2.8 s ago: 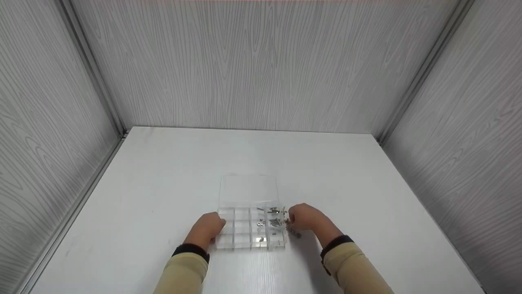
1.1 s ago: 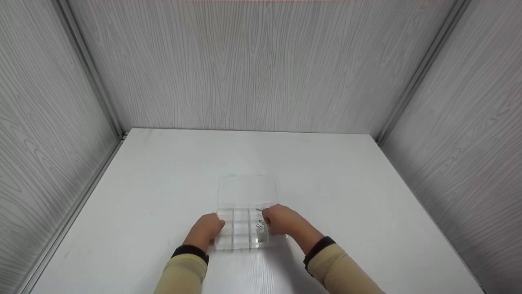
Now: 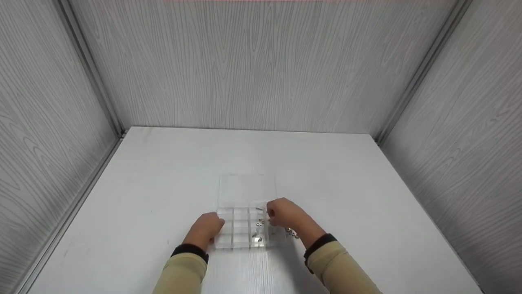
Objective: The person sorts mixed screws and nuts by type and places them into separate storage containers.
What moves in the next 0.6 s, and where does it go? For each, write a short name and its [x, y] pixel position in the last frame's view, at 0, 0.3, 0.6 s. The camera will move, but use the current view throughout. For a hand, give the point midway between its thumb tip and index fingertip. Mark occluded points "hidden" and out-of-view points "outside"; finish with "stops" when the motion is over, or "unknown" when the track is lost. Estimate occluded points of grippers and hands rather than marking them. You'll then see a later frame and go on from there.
right hand: [268, 215] [280, 214] [290, 220]

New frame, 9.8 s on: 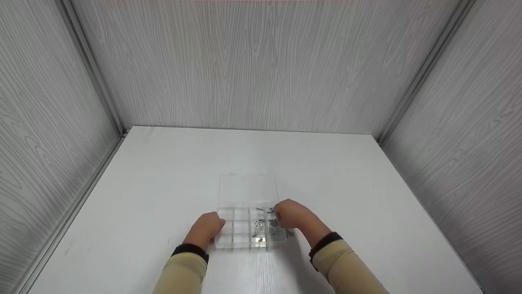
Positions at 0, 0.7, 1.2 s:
silver hex nut: [278, 218] [259, 227] [256, 225]
right hand: [279, 218] [261, 226] [269, 221]

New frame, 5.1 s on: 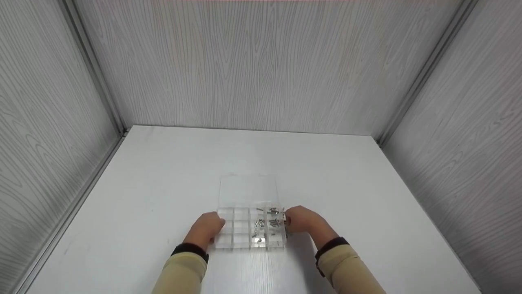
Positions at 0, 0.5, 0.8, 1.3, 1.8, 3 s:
small silver nut: hidden [288, 229] [288, 228] [284, 217] [262, 226] hidden
right hand: [288, 224] [287, 228] [288, 227] [284, 218] [264, 224] [287, 223]

